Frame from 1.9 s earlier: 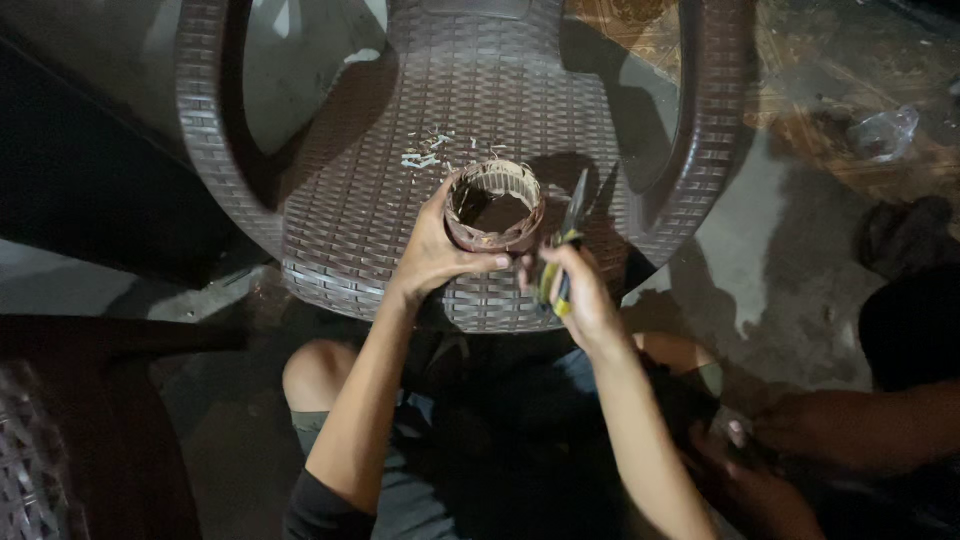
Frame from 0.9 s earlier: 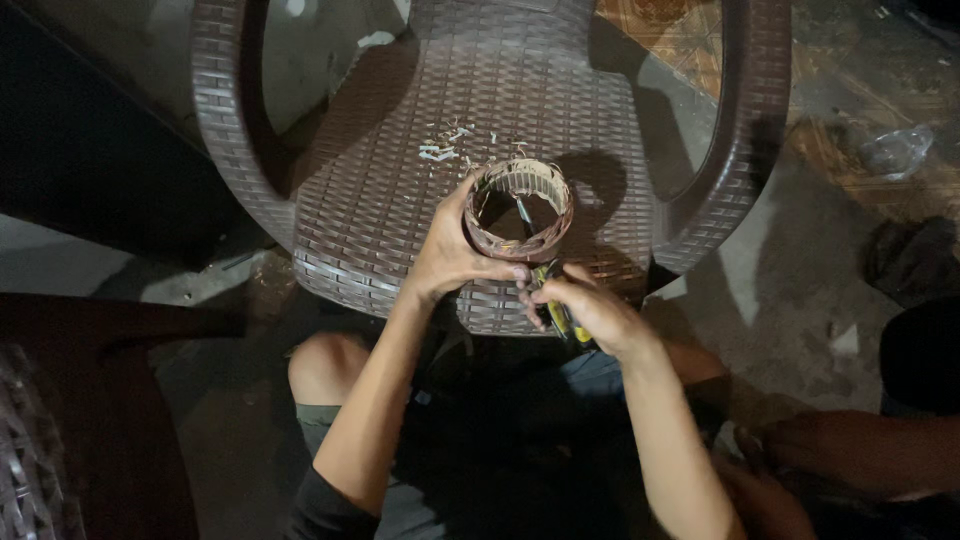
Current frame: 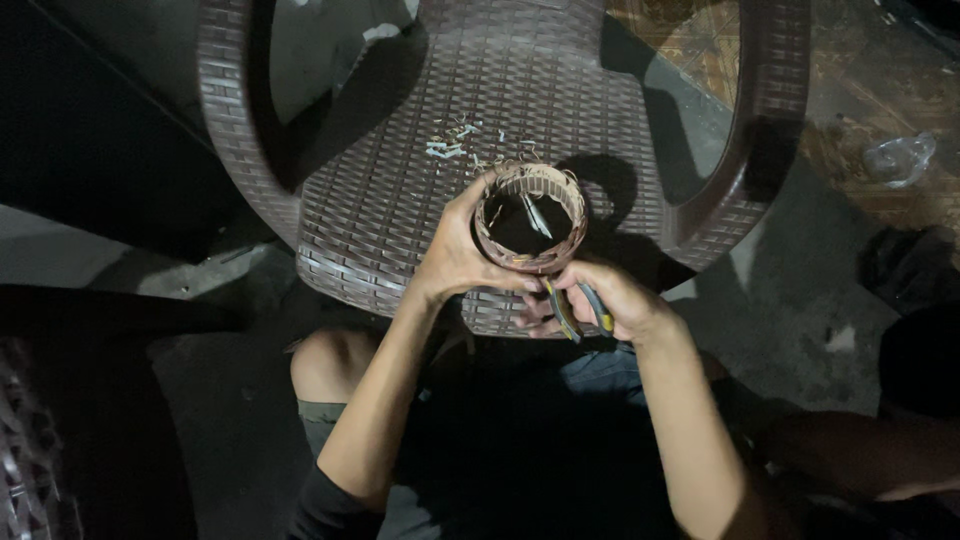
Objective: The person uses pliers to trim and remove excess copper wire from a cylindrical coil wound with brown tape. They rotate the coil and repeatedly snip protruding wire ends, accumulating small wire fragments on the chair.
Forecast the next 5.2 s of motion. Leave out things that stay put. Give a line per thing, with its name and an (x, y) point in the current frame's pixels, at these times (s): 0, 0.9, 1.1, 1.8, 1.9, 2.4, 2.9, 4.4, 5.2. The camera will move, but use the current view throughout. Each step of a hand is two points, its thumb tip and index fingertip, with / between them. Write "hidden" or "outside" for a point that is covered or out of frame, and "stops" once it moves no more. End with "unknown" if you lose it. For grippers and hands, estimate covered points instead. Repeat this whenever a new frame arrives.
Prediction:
right hand: (560, 276)/(527, 283) (558, 294)/(543, 293) (564, 286)/(535, 285) (559, 289)/(545, 298) (559, 290)/(543, 299) (555, 293)/(546, 307) (552, 290)/(546, 304) (548, 299)/(531, 310) (551, 299)/(530, 300)

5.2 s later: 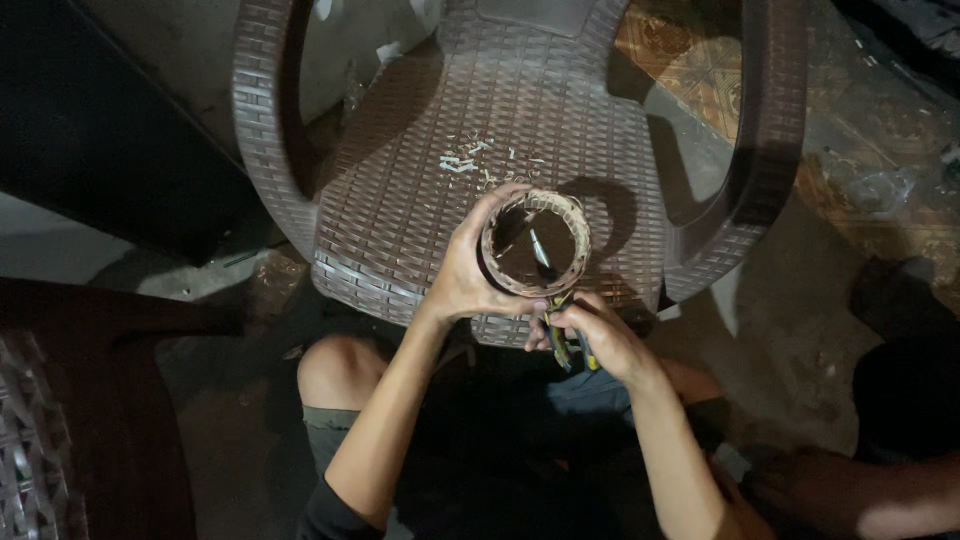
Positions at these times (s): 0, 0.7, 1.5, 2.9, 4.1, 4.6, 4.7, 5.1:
brown cylindrical copper-wire coil: (535, 243) (523, 250) (539, 261) (530, 271) (528, 273) (538, 280) (539, 280) (522, 265)
yellow-and-black needle-nose pliers: (557, 299) (569, 296) (615, 288) (618, 314) (606, 276) (607, 277) (606, 274) (605, 265)
left hand: (541, 303)/(526, 189) (520, 311)/(520, 191) (512, 309)/(527, 209) (465, 324)/(536, 205) (520, 305)/(530, 228) (515, 254)/(542, 238) (510, 252)/(536, 245) (491, 215)/(524, 247)
right hand: (556, 316)/(534, 317) (572, 312)/(544, 311) (602, 282)/(579, 259) (561, 333)/(595, 317) (568, 296)/(576, 256) (573, 297)/(553, 270) (572, 284)/(559, 258) (581, 276)/(571, 259)

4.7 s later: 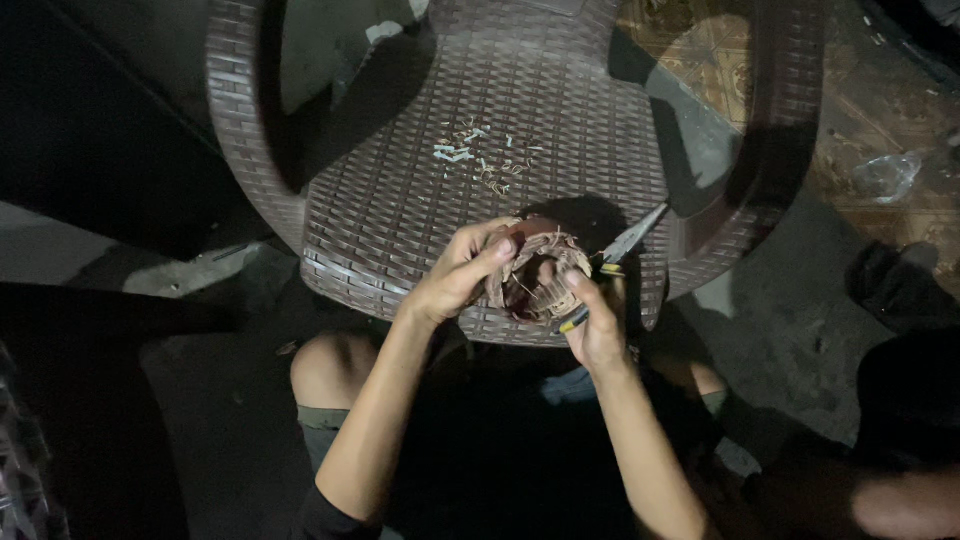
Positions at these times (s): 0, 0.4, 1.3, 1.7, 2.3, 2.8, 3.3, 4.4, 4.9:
brown cylindrical copper-wire coil: (538, 272) (520, 255) (523, 249) (524, 255) (522, 253) (528, 246) (531, 248) (526, 250) (521, 248)
yellow-and-black needle-nose pliers: (607, 264) (607, 255) (605, 236) (605, 240) (593, 255) (592, 293) (581, 309) (552, 306) (543, 303)
left hand: (509, 243)/(535, 235) (488, 204)/(522, 237) (499, 185)/(537, 217) (514, 194)/(528, 232) (507, 201)/(531, 229) (527, 235)/(527, 238) (523, 236)/(529, 241) (507, 241)/(525, 225) (490, 235)/(509, 227)
right hand: (572, 274)/(559, 247) (582, 267)/(571, 249) (601, 260)/(631, 234) (600, 268)/(609, 258) (584, 282)/(617, 270) (577, 310)/(599, 313) (578, 323)/(580, 323) (562, 326)/(540, 318) (554, 322)/(531, 318)

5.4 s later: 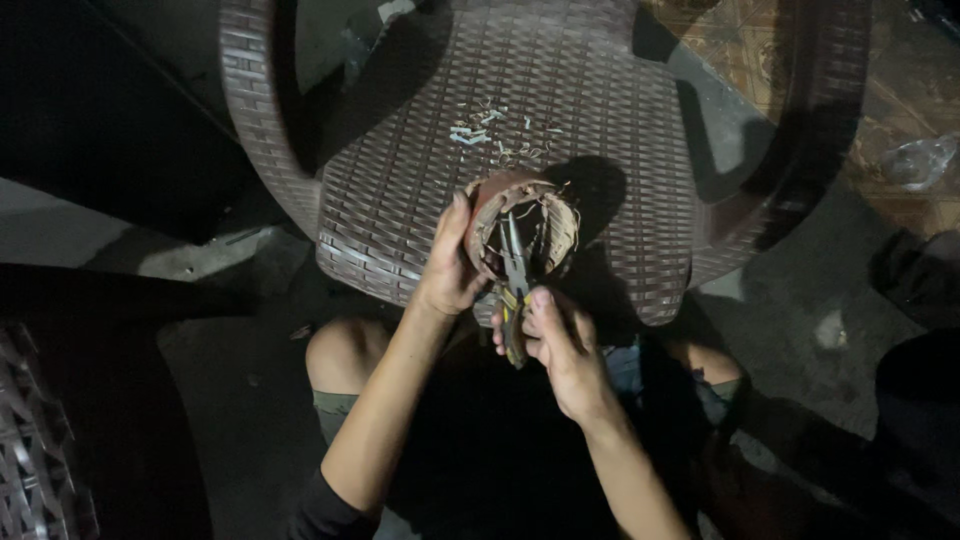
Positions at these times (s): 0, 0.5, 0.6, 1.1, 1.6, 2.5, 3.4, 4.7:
brown cylindrical copper-wire coil: (521, 228) (523, 231) (521, 231) (528, 242) (529, 249) (535, 233) stops
yellow-and-black needle-nose pliers: (518, 288) (520, 292) (530, 303) (607, 292) (608, 288) (634, 280) (632, 257) (621, 253)
left hand: (457, 194)/(503, 183) (461, 195)/(510, 188) (457, 192)/(505, 186) (490, 203)/(522, 206) (489, 206)/(534, 214) (483, 186)/(531, 197) (495, 174)/(535, 196) (497, 176)/(536, 194)
right hand: (543, 290)/(507, 298) (550, 295)/(504, 303) (556, 305)/(514, 311) (624, 297)/(599, 311) (635, 264)/(588, 323) (662, 276)/(624, 303) (619, 271)/(651, 256) (614, 271)/(646, 253)

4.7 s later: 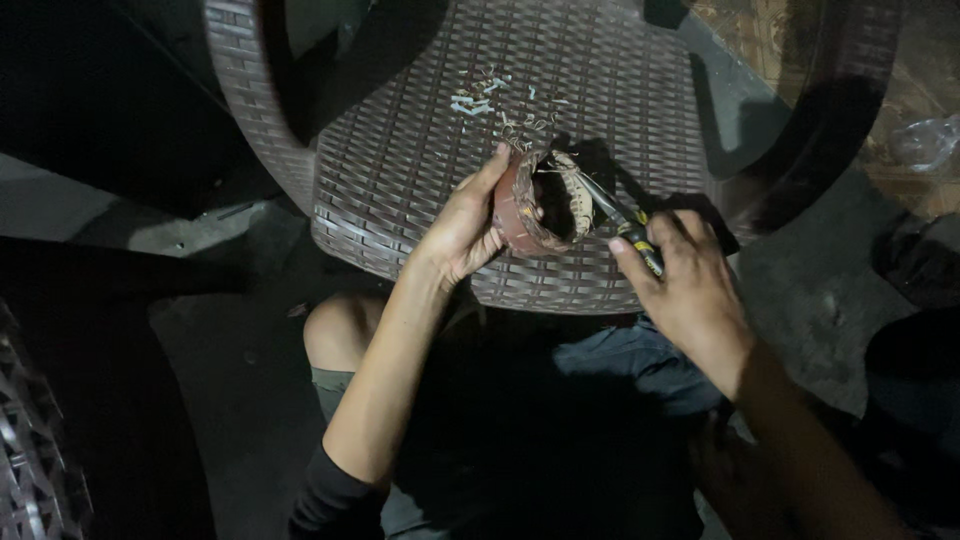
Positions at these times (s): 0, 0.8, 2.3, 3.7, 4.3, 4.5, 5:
yellow-and-black needle-nose pliers: (627, 228) (639, 214) (625, 223) (621, 211) (616, 217) (620, 227) (658, 203)
right hand: (620, 247)/(653, 229) (630, 242)/(666, 231) (612, 243)/(647, 240) (611, 224)/(620, 215) (627, 221)/(614, 244) (637, 221)/(609, 243) (626, 220)/(638, 234)

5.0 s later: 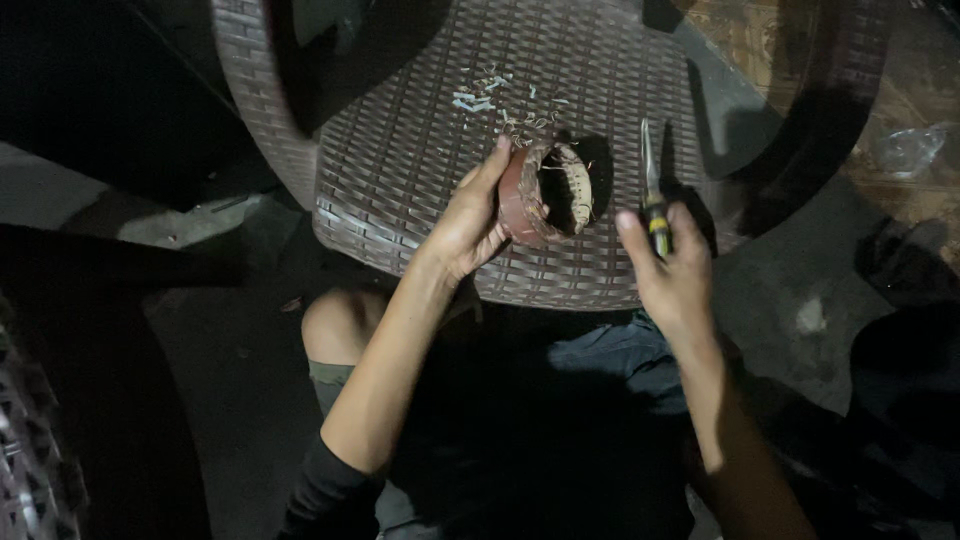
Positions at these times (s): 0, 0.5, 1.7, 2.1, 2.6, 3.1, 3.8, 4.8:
brown cylindrical copper-wire coil: (545, 193) (551, 201) (557, 176) (538, 168) (520, 160) (533, 166) (545, 168) (522, 149)
yellow-and-black needle-nose pliers: (654, 202) (616, 161) (580, 153) (565, 173) (611, 205) (597, 282) (597, 261) (575, 269)
left hand: (499, 140)/(541, 155) (513, 155)/(549, 160) (541, 160)/(541, 125) (507, 161)/(523, 136) (485, 170)/(482, 126) (508, 180)/(504, 129) (527, 192)/(516, 128) (464, 140)/(512, 117)
right hand: (623, 218)/(633, 232) (583, 191)/(597, 165) (615, 160)/(579, 149) (601, 171)/(571, 166) (623, 217)/(596, 203) (623, 292)/(580, 289) (609, 284)/(611, 295) (596, 268)/(570, 287)

